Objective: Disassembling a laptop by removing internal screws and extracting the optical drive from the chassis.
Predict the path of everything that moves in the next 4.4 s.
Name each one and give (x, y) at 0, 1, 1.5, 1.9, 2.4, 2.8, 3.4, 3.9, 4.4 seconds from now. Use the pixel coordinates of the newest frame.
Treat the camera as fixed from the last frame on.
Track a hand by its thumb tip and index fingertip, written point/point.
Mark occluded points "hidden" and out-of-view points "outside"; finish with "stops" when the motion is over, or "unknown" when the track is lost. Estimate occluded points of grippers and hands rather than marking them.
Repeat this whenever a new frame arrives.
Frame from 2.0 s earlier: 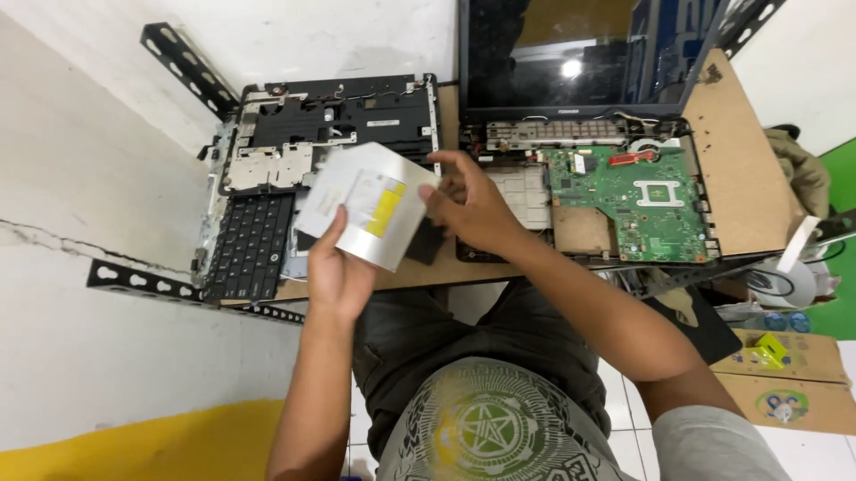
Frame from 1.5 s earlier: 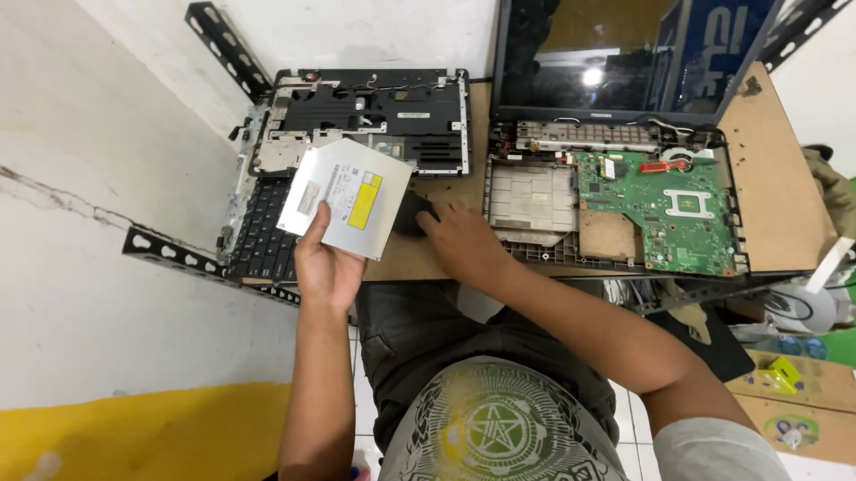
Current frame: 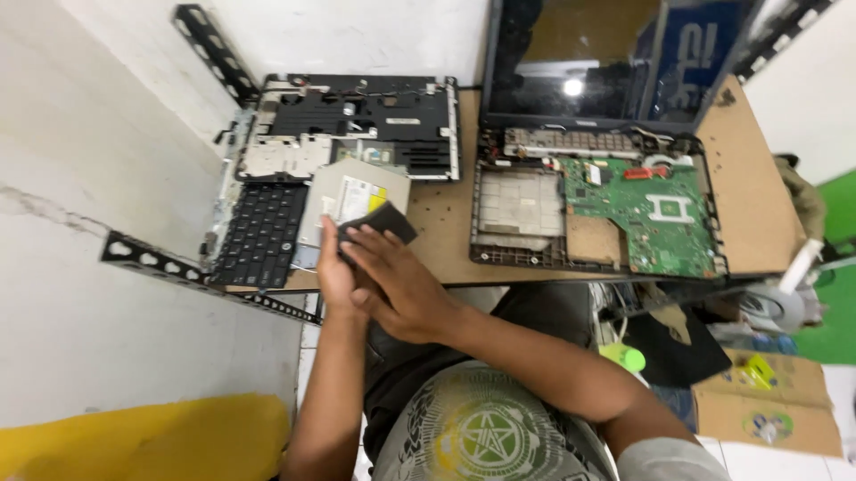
silver optical drive: (356, 208) (348, 208) (392, 231) (395, 242) (392, 243) (389, 241) (374, 232) (370, 236) (387, 237)
dark wiping cloth: (379, 230) (379, 190) (420, 192) (452, 194) (448, 218) (431, 214) (397, 217) (390, 227) (398, 225)
left hand: (315, 214)/(356, 213) (322, 215)/(368, 193) (349, 224)/(386, 201) (342, 222)/(379, 206) (389, 246)/(392, 222) (385, 241)/(398, 217) (384, 241)/(397, 217) (391, 246)/(388, 211) (373, 244)/(334, 202)
right hand: (356, 291)/(343, 245) (355, 225)/(334, 173) (425, 168)/(420, 184) (456, 161)/(425, 166) (419, 225)/(412, 212) (407, 235)/(413, 180) (378, 271)/(375, 215) (387, 280)/(368, 230) (401, 263)/(410, 221)

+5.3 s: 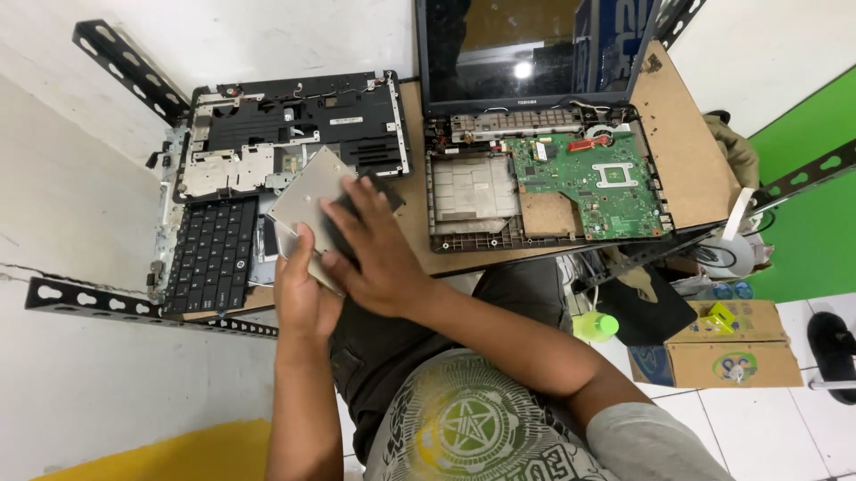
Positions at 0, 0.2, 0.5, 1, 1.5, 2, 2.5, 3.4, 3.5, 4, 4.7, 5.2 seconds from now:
silver optical drive: (324, 214) (322, 202) (319, 221) (329, 210) (321, 213) (315, 214) (270, 217) (322, 244) (331, 235) (338, 224) (300, 223) (266, 220)
dark wiping cloth: (358, 214) (339, 212) (317, 193) (311, 226) (305, 261) (322, 264) (397, 231) (307, 186) (326, 166) (369, 188) (372, 225) (382, 225)
left hand: (299, 220)/(316, 208) (293, 226)/(323, 207) (277, 226)/(319, 198) (270, 231)/(306, 204) (250, 238)/(303, 225) (238, 244)/(288, 214) (208, 237)/(234, 200) (275, 233)/(306, 190) (280, 232)/(318, 191) (276, 233)/(312, 195) (239, 223)/(267, 202) (208, 239)/(227, 203)
right hand: (325, 258)/(322, 204) (312, 282)/(290, 222) (302, 227)/(283, 170) (304, 271)/(271, 227) (315, 284)/(292, 266) (336, 280)/(318, 270) (399, 233)/(381, 220) (308, 216)/(291, 164) (325, 186)/(311, 148) (360, 159)/(371, 198) (372, 181)/(375, 233) (375, 199)/(388, 234)

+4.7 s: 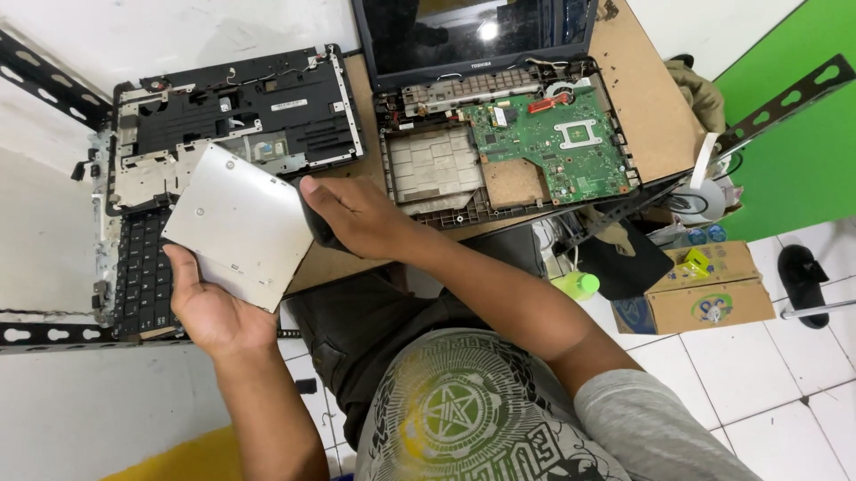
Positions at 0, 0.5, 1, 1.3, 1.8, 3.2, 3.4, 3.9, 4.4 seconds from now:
silver optical drive: (241, 227) (205, 228) (218, 232) (221, 231) (246, 223) (318, 219) (327, 220) (367, 260) (361, 240)
dark wiping cloth: (318, 220) (329, 220) (367, 263) (428, 226) (475, 231) (511, 240) (508, 237) (446, 239) (442, 237)
opened laptop with exposed green motherboard: (488, 95) (488, 95) (488, 95) (486, 96) (484, 93) (479, 107) (477, 106) (469, 103) (469, 103)
left hand: (167, 237)/(199, 209) (137, 259)/(156, 215) (135, 258)/(163, 211) (140, 255)/(166, 211) (169, 243)/(199, 203) (311, 238)/(270, 211) (312, 231)/(284, 218) (351, 264)/(332, 235) (324, 250)/(312, 236)
right hand: (310, 173)/(325, 229) (315, 193)/(339, 227) (335, 234)/(373, 248) (403, 229)/(412, 222) (452, 231)/(459, 222) (486, 249)/(484, 240) (483, 250)/(480, 238) (410, 242)/(400, 218) (409, 221)/(395, 216)

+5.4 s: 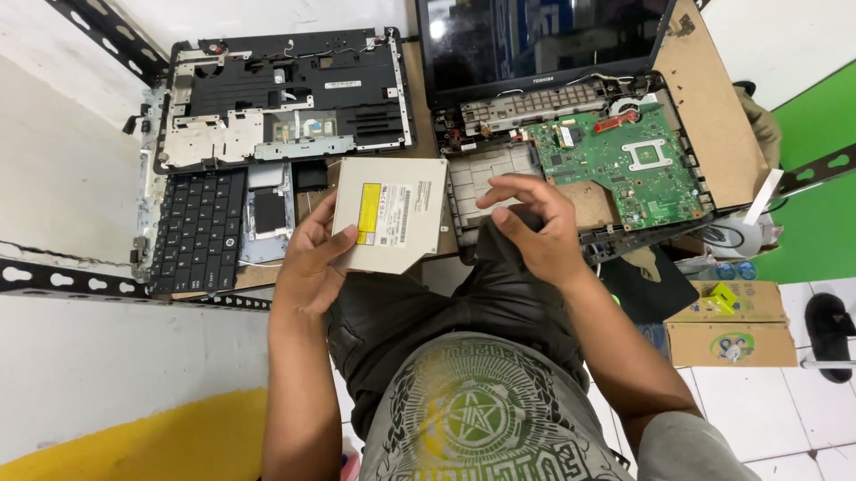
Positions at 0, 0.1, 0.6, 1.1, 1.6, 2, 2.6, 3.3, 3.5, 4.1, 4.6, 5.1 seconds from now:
silver optical drive: (389, 214) (390, 216) (398, 210) (395, 197) (387, 195) (376, 194) (362, 170) (408, 215) (393, 214) (346, 191) (345, 183) (351, 180)
dark wiping cloth: (508, 238) (513, 238) (392, 195) (349, 205) (368, 183) (361, 145) (324, 135) (345, 153) (351, 158) (367, 172) (315, 203) (316, 201)
left hand: (356, 230)/(352, 189) (358, 231)/(351, 192) (364, 224)/(363, 198) (322, 207)/(352, 187) (334, 211)/(342, 182) (320, 223)/(338, 184) (280, 224)/(325, 174) (392, 258)/(366, 208) (382, 251)/(348, 192) (337, 228)/(298, 192) (292, 228)/(295, 191) (301, 235)/(314, 181)
right hand: (493, 207)/(492, 177) (504, 200)/(503, 178) (388, 239)/(382, 182) (344, 314)/(330, 222) (360, 277)/(348, 188) (330, 240)/(332, 137) (295, 230)/(293, 128) (358, 118)/(388, 174) (369, 121)/(385, 147) (354, 248)/(364, 165) (321, 322)/(306, 216) (322, 331)/(308, 217)

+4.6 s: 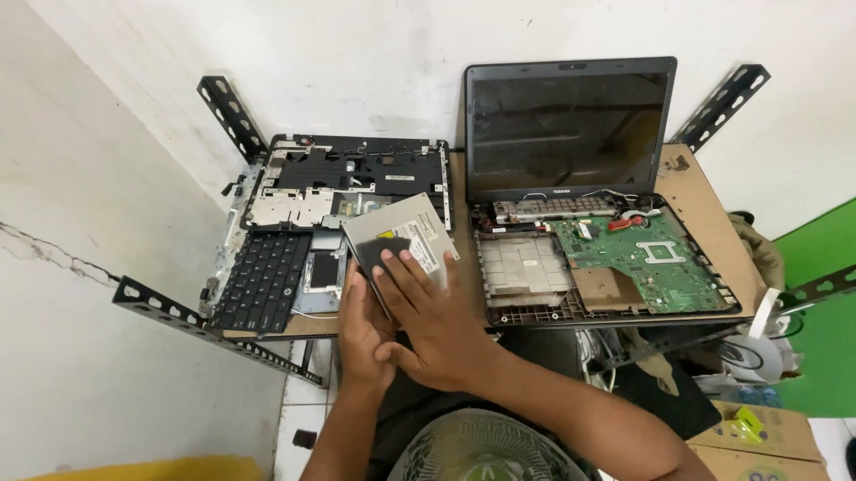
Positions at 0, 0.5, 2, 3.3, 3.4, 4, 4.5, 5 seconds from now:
silver optical drive: (401, 251) (412, 248) (420, 249) (445, 257) (444, 256) (442, 250) (457, 258) (456, 260)
dark wiping cloth: (383, 262) (385, 259) (398, 274) (414, 282) (424, 315) (434, 295) (444, 311) (447, 305)
left hand: (354, 281)/(359, 253) (367, 285)/(381, 246) (388, 282)/(395, 259) (406, 285)/(402, 260) (409, 285)/(401, 257) (421, 293)/(402, 259) (432, 295)/(421, 260) (432, 296)/(420, 263)
right hand: (371, 362)/(373, 272) (372, 369)/(375, 272) (402, 372)/(390, 290) (411, 302)/(408, 292) (411, 313)/(409, 303) (421, 291)/(425, 282) (431, 304)/(436, 299) (438, 313)/(441, 291)

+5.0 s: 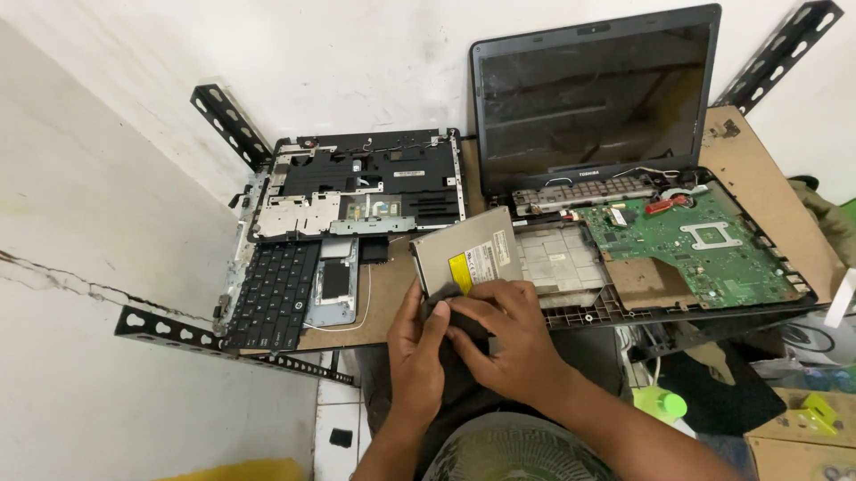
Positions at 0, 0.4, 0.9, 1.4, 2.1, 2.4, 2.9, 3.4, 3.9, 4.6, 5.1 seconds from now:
silver optical drive: (467, 265) (471, 262) (472, 266) (462, 261) (461, 256) (433, 249) (431, 249) (407, 266) (426, 313) (412, 281) (408, 269)
dark wiping cloth: (457, 318) (472, 300) (467, 331) (457, 323) (433, 273) (409, 289) (417, 293) (388, 316) (429, 244) (433, 267) (400, 290)
left hand: (441, 307)/(428, 269) (449, 317)/(435, 276) (445, 316)/(431, 276) (442, 311)/(426, 271) (447, 313)/(435, 261) (407, 318)/(402, 268) (409, 340)/(403, 276) (345, 292)/(404, 265) (433, 333)/(425, 276) (429, 337)/(417, 275) (415, 326)/(405, 273)
right hand: (448, 327)/(450, 303) (468, 301)/(469, 286) (452, 333)/(452, 318) (447, 325)/(446, 307) (432, 319)/(428, 255) (405, 336)/(411, 266) (408, 324)/(420, 244) (404, 349)/(378, 300) (425, 270)/(428, 204) (420, 292)/(436, 217) (398, 312)/(410, 228)

